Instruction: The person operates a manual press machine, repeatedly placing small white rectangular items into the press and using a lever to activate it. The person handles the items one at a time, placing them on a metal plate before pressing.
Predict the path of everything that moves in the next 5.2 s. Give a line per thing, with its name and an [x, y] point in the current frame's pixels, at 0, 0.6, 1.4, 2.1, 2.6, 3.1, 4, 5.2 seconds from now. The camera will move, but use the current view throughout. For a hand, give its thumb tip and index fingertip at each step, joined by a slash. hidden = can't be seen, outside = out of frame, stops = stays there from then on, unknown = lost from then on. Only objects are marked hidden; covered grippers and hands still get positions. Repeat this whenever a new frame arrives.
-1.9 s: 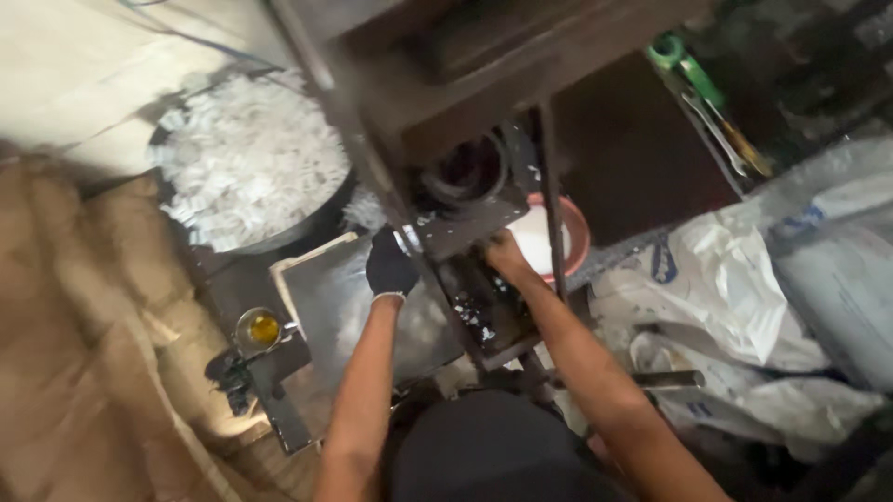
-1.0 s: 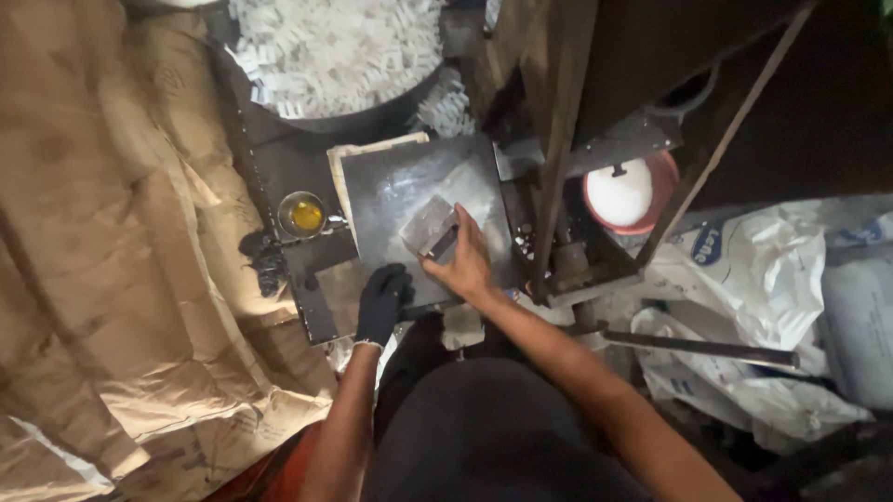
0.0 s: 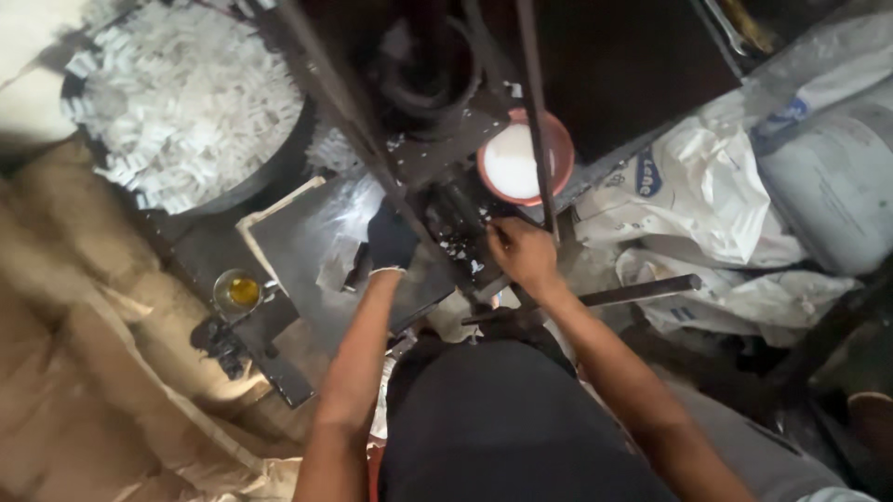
metal mold half with pins: [339, 265] [339, 265] [376, 281] [376, 274] [389, 265] [393, 252] [335, 276] [334, 273]
flat metal mold half: hidden hidden hidden [394, 277] [404, 269] [410, 261] [365, 269] [362, 268]
left hand: [408, 213]/[397, 189] [419, 197]/[410, 191] [404, 306]/[370, 261] [356, 280]/[374, 249] [413, 291]/[385, 233] [406, 282]/[385, 237] [361, 295]/[323, 241] [321, 296]/[305, 280]
right hand: [491, 230]/[494, 221] [493, 227]/[496, 221] [507, 237]/[509, 232] [495, 235]/[498, 225] [493, 232]/[496, 222] [495, 233]/[497, 224] [444, 294]/[443, 283] [405, 248]/[402, 252]

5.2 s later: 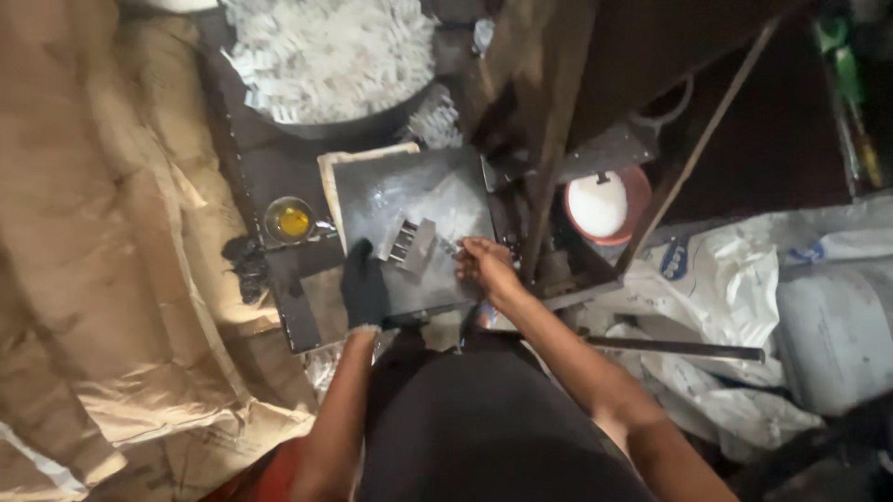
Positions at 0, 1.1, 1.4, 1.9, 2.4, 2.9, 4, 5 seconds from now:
metal mold half with pins: [395, 241] [408, 251] [411, 248] [411, 248] [411, 248] [409, 236] [476, 177] hidden
flat metal mold half: [420, 247] hidden hidden hidden [456, 249] [433, 249] [477, 190] hidden
left hand: [375, 257]/[365, 238] [415, 269]/[393, 253] [445, 296]/[436, 286] [501, 200]/[495, 190] [456, 269]/[446, 250] [410, 257]/[391, 231] [487, 198]/[459, 170] [539, 216]/[536, 204]
right hand: [468, 242]/[461, 246] [425, 238]/[401, 228] [502, 298]/[502, 288] [584, 253]/[587, 257] [514, 296]/[511, 285] [430, 246]/[441, 228] [571, 242]/[573, 257] [579, 254]/[575, 254]

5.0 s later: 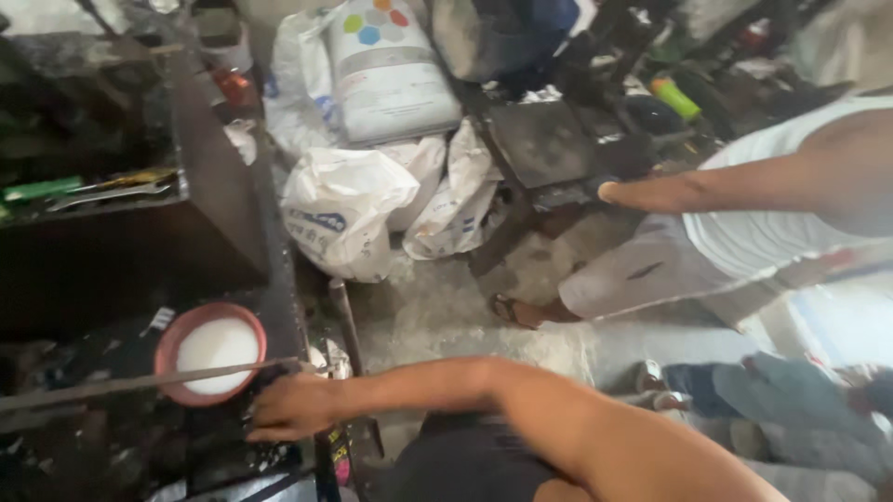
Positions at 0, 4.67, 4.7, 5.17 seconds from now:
left hand: [236, 422]/[221, 424] [229, 492]/[246, 476] [229, 493]/[243, 477] [284, 501]/outside
right hand: [254, 439]/[261, 427] outside outside [14, 13]/[20, 13]

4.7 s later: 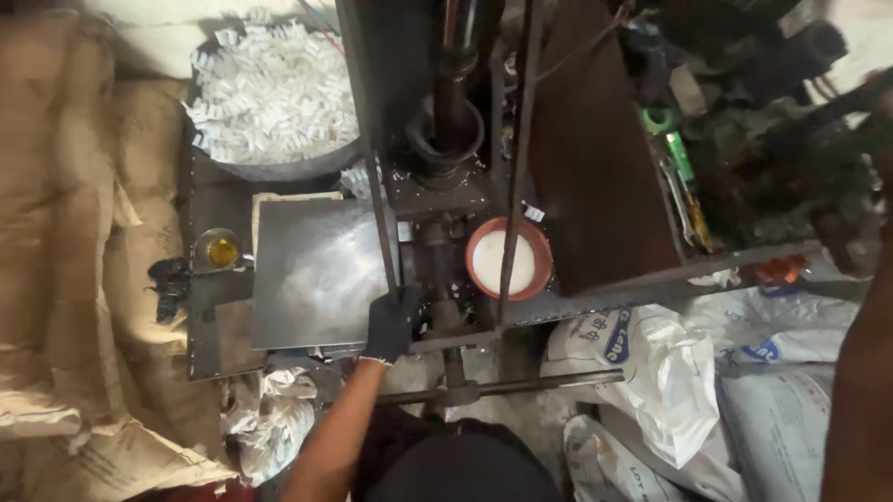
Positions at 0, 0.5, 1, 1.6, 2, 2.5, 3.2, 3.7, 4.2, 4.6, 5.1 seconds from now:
metal mold half with pins: [405, 230] [405, 230] [405, 230] [405, 230] [405, 230] [405, 230] [389, 216] [377, 206] [326, 244] stops
flat metal mold half: hidden hidden hidden hidden hidden hidden hidden [381, 215] [335, 257] stops
metal clamp handle bar: [458, 392] [458, 392] [463, 394] [496, 391] [481, 368] [472, 383] [455, 358] stops
left hand: [415, 289]/[421, 296] [396, 324]/[387, 309] [371, 412]/[363, 411] [389, 390]/[392, 377] [419, 378]/[423, 357] [337, 293]/[345, 295] [418, 226]/[409, 212] [380, 226]/[364, 201] [336, 264]/[306, 241] stops
right hand: [874, 139]/[873, 140] [866, 156]/[860, 153] [777, 286]/[781, 282] [668, 343]/[652, 360] [417, 404]/[417, 416] [340, 374]/[349, 370] [476, 219]/[469, 219] [472, 228]/[469, 225] [451, 221]/[453, 226] [457, 228]/[456, 230] [522, 224]/[522, 221]

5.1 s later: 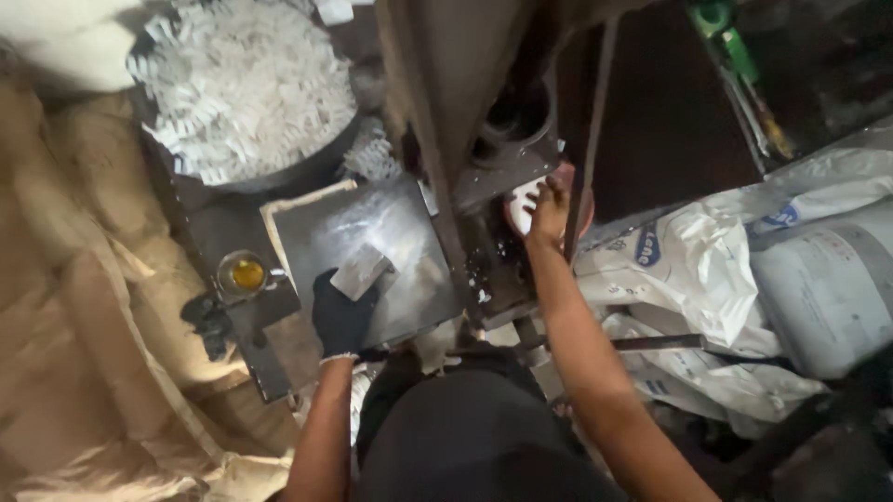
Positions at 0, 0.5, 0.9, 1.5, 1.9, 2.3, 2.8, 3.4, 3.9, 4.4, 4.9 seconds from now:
metal mold half with pins: [359, 271] [358, 269] [357, 269] [356, 269] [359, 269] [363, 268] [358, 262] [354, 267] [354, 267] [366, 250] [368, 281]
flat metal mold half: [371, 280] [371, 278] [369, 278] [368, 278] [373, 275] [376, 275] [377, 277] [399, 273] hidden hidden hidden
left hand: [377, 286]/[337, 271] [376, 285]/[334, 269] [375, 284]/[335, 269] [375, 284]/[334, 269] [374, 282]/[333, 269] [366, 290]/[336, 277] [336, 313]/[341, 310] [407, 288]/[397, 265] [431, 214]/[424, 203] [382, 251]/[371, 232] [389, 299]/[357, 259]
right hand: [547, 184]/[544, 179] [477, 203]/[473, 206] [487, 201]/[484, 204] [548, 180]/[546, 181] [541, 202]/[540, 203] [504, 258]/[509, 255] [359, 301]/[391, 241] [462, 297]/[454, 287] [516, 243]/[517, 233] [517, 249]/[517, 249] [511, 235]/[517, 241]

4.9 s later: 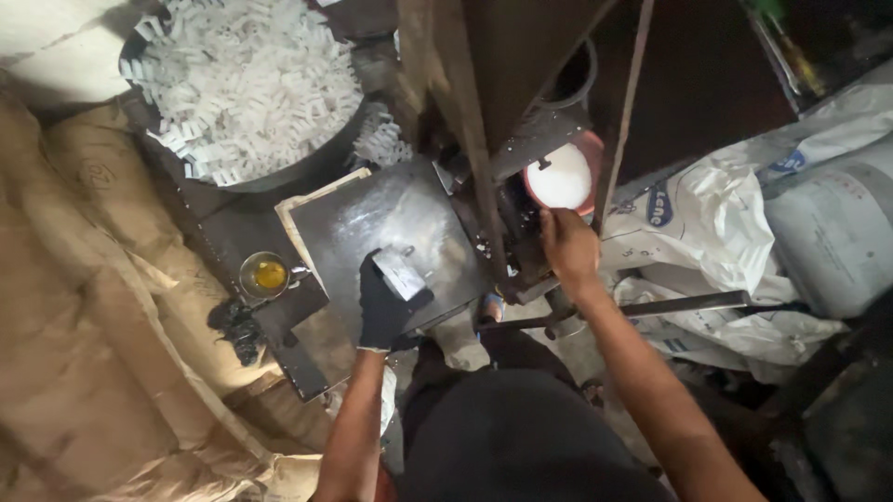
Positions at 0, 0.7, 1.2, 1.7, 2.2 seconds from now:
metal mold half with pins: [398, 272] [422, 264] [438, 255] [366, 265] [370, 269]
flat metal mold half: hidden [441, 268] [447, 261] [393, 267] [389, 273]
left hand: [422, 289]/[384, 251] [450, 305]/[418, 228] [442, 273]/[436, 235] [380, 281]/[359, 235] [366, 248]/[355, 240]
right hand: [544, 211]/[550, 217] [537, 218]/[546, 227] [533, 221]/[542, 231] [473, 289]/[473, 283] [406, 275]/[405, 281]

